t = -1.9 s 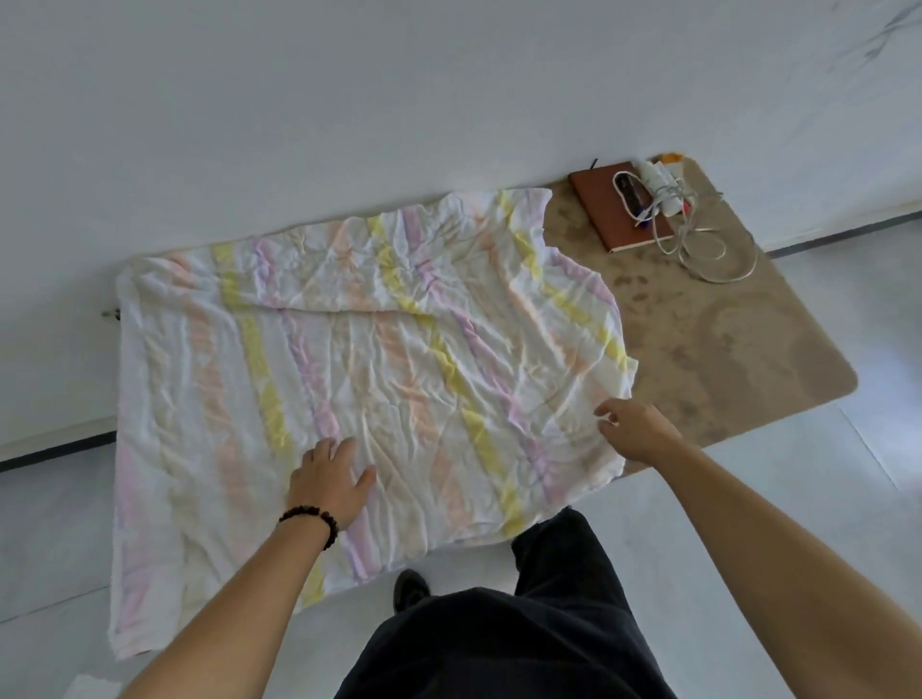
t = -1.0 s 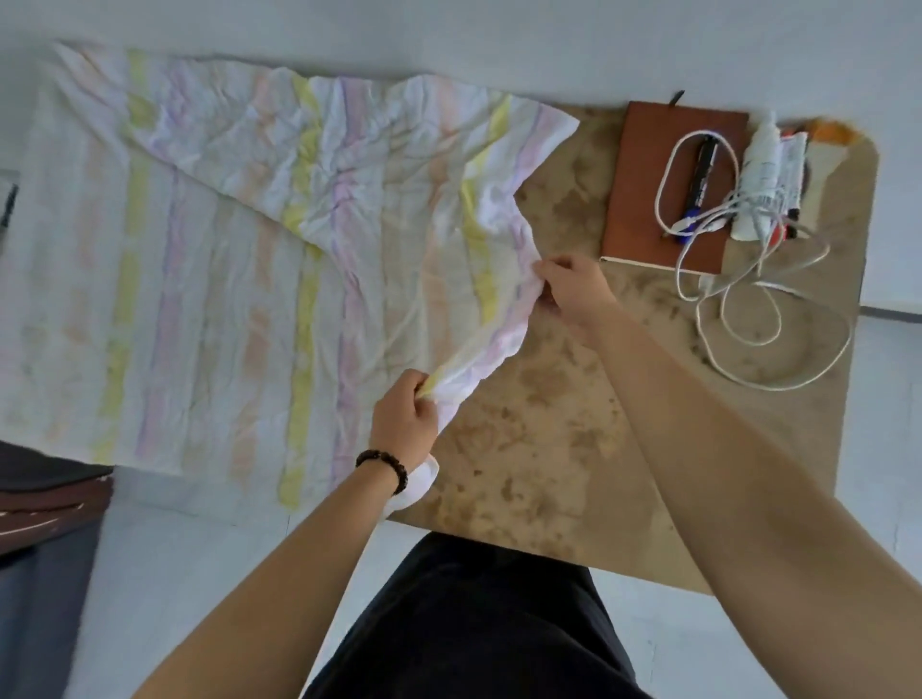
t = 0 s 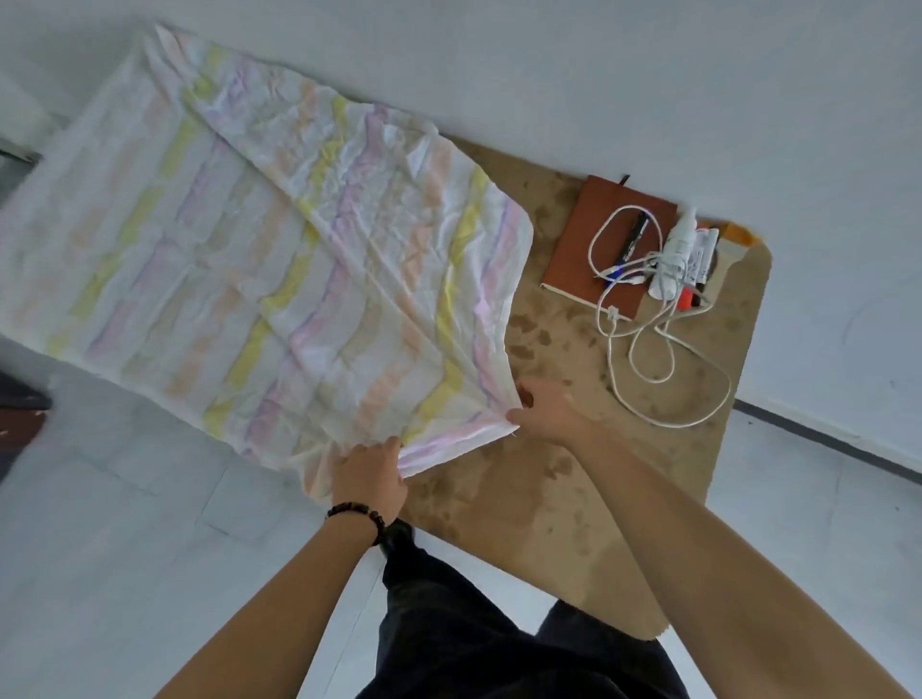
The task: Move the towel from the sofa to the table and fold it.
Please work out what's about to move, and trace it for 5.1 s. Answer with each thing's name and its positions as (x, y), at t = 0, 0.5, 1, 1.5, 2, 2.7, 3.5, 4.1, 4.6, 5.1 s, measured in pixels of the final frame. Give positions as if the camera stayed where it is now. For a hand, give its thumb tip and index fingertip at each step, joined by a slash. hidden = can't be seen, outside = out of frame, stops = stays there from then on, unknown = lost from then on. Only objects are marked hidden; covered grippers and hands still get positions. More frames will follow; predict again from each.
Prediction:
white towel with pastel stripes: (281, 267) (310, 283) (298, 310) (379, 300) (584, 316) (559, 356) (676, 375) (514, 349) (527, 396) (275, 403)
left hand: (392, 463)/(398, 441) (476, 485)/(459, 496) (466, 483)/(463, 495) (472, 515)/(457, 521) (642, 603)/(647, 581) (675, 658)/(652, 648) outside outside outside (158, 637)/(128, 642)
right hand: (513, 419)/(517, 412) (551, 423)/(538, 412) (487, 275)/(506, 294) (600, 173)/(578, 182) (854, 199)/(825, 169) (801, 268)/(772, 277) outside unknown

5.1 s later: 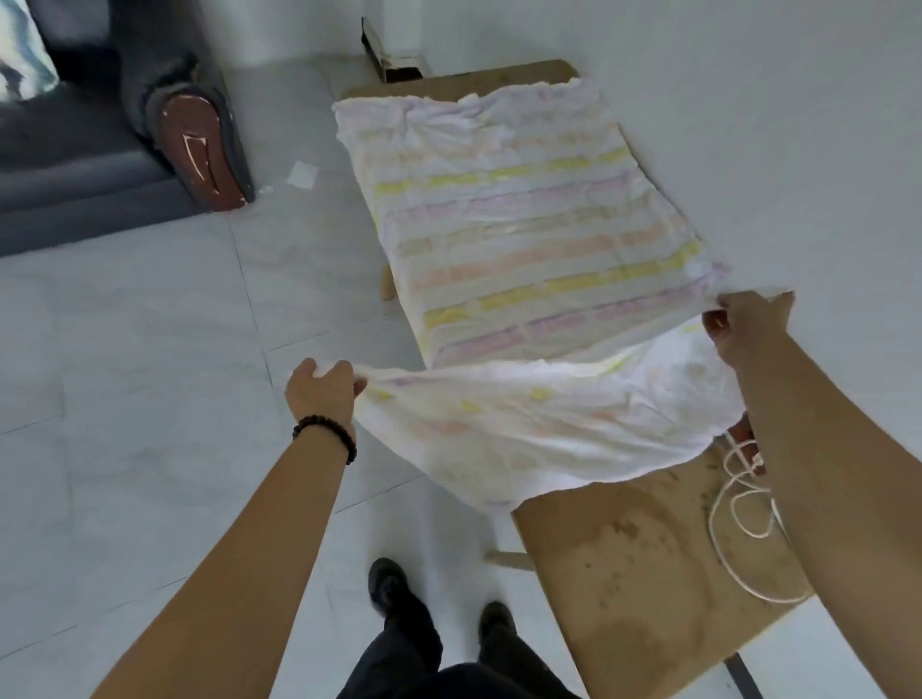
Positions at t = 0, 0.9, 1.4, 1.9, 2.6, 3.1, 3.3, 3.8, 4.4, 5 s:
white towel with pastel stripes: (540, 303) (525, 203) (480, 154) (475, 162) (518, 183) (545, 193) (545, 196) (536, 178) (512, 180) (454, 216)
left hand: (345, 371)/(310, 361) (315, 118)/(310, 140) (300, 73)/(300, 100) (325, 99)/(302, 116) (537, 126)/(548, 117) (583, 99)/(579, 93) (580, 98)/(572, 98) (609, 87)/(599, 103) (568, 74)/(570, 75) (381, 123)/(415, 117)
right hand: (722, 301)/(761, 279) (662, 105)/(717, 82) (593, 57)/(636, 33) (530, 71)/(548, 81) (592, 183)/(626, 189) (684, 247)/(715, 278) (690, 243)/(698, 266) (753, 221)/(759, 247) (683, 248)/(688, 251) (477, 321)/(489, 302)

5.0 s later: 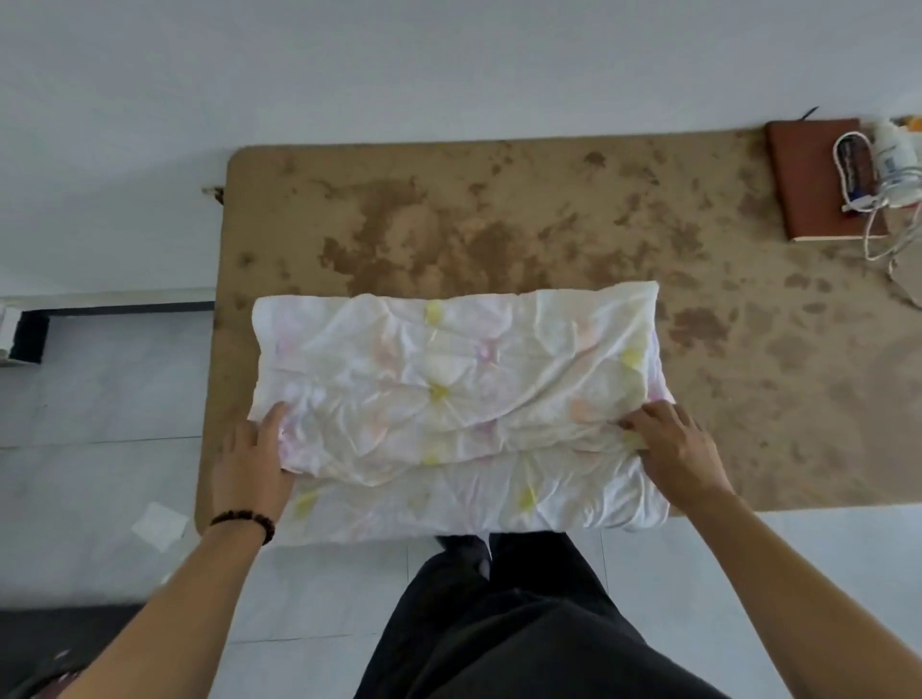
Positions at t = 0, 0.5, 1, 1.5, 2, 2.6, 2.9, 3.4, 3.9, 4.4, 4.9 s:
white towel with pastel stripes: (461, 418) (458, 418) (459, 420) (464, 414) (472, 275) (472, 276) (472, 276) (472, 273) (473, 274) (459, 315) (467, 318)
left hand: (281, 483)/(285, 426) (262, 500)/(267, 477) (311, 390)/(302, 361) (320, 306)/(317, 306) (330, 126)/(319, 119) (392, 350)/(374, 318) (359, 298)/(365, 259) (324, 264)/(332, 256) (248, 309)/(268, 273) (273, 398)/(245, 413) (294, 391)/(277, 389)
right hand: (655, 458)/(631, 433) (677, 488)/(663, 465) (619, 379)/(622, 357) (629, 296)/(628, 292) (650, 122)/(650, 106) (585, 320)/(610, 281) (611, 295)/(606, 239) (639, 261)/(631, 237) (681, 255)/(666, 231) (640, 369)/(674, 351) (647, 399)/(646, 400)

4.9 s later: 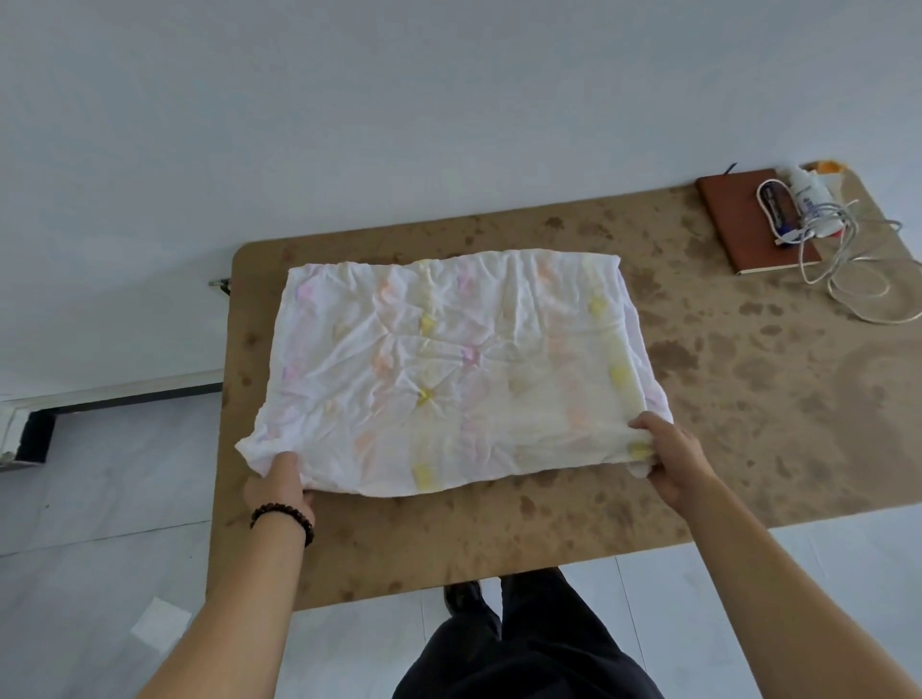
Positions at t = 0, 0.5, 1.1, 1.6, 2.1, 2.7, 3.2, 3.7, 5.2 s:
white towel with pastel stripes: (454, 372) (458, 388) (458, 388) (495, 361) (498, 361) (484, 365) (578, 380) (491, 395) (436, 399)
left hand: (299, 458)/(283, 458) (402, 480)/(379, 441) (482, 445)/(462, 418) (631, 445)/(622, 451) (646, 502)/(645, 488) (630, 488)/(614, 460) (730, 490)/(727, 481) (496, 485)/(477, 482) (407, 375)/(379, 343)
right hand: (629, 429)/(630, 431) (589, 477)/(613, 431) (703, 402)/(692, 403) (609, 317)/(618, 333) (628, 323)/(629, 320) (598, 299)/(599, 301) (690, 298)/(680, 289) (498, 262)/(499, 243) (471, 468)/(460, 441)

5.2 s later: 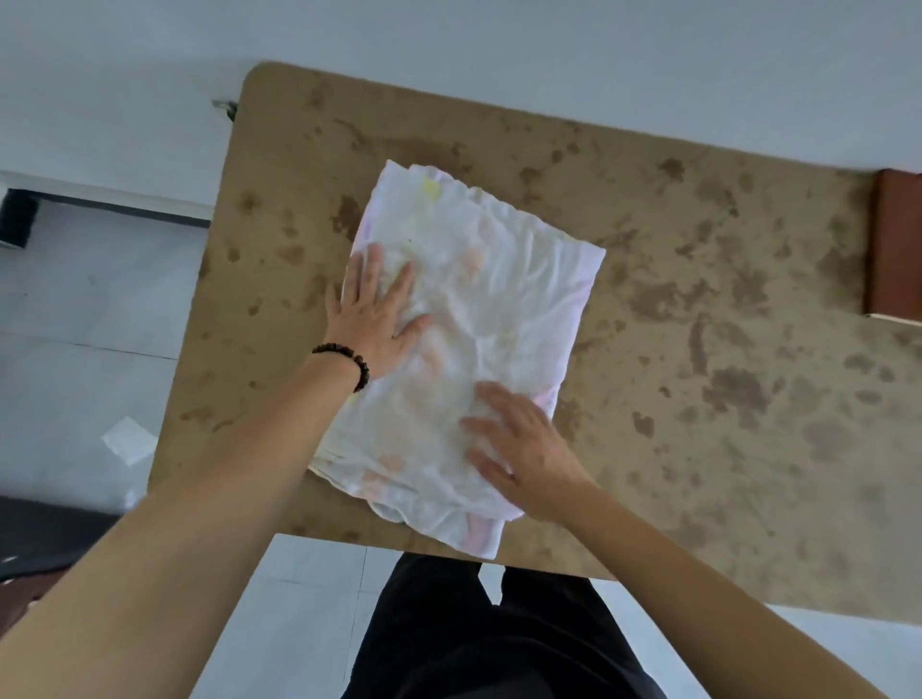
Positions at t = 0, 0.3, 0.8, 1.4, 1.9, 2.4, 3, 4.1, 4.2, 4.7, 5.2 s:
white towel with pastel stripes: (454, 353) (456, 357) (451, 364) (449, 367) (409, 437) (400, 447) (356, 533) outside outside outside outside
left hand: (429, 315)/(406, 261) (397, 324)/(347, 318) (402, 260)/(352, 241) (391, 211)/(404, 199) (272, 497)/(291, 447) (356, 459)/(329, 507) (296, 571)/(299, 538) outside outside outside outside
right hand: (470, 451)/(467, 413) (528, 354)/(552, 360) (555, 304)/(571, 309) (594, 273)/(576, 246) (469, 600)/(424, 551) (424, 391)/(452, 345) (360, 516)/(360, 457) outside outside outside outside

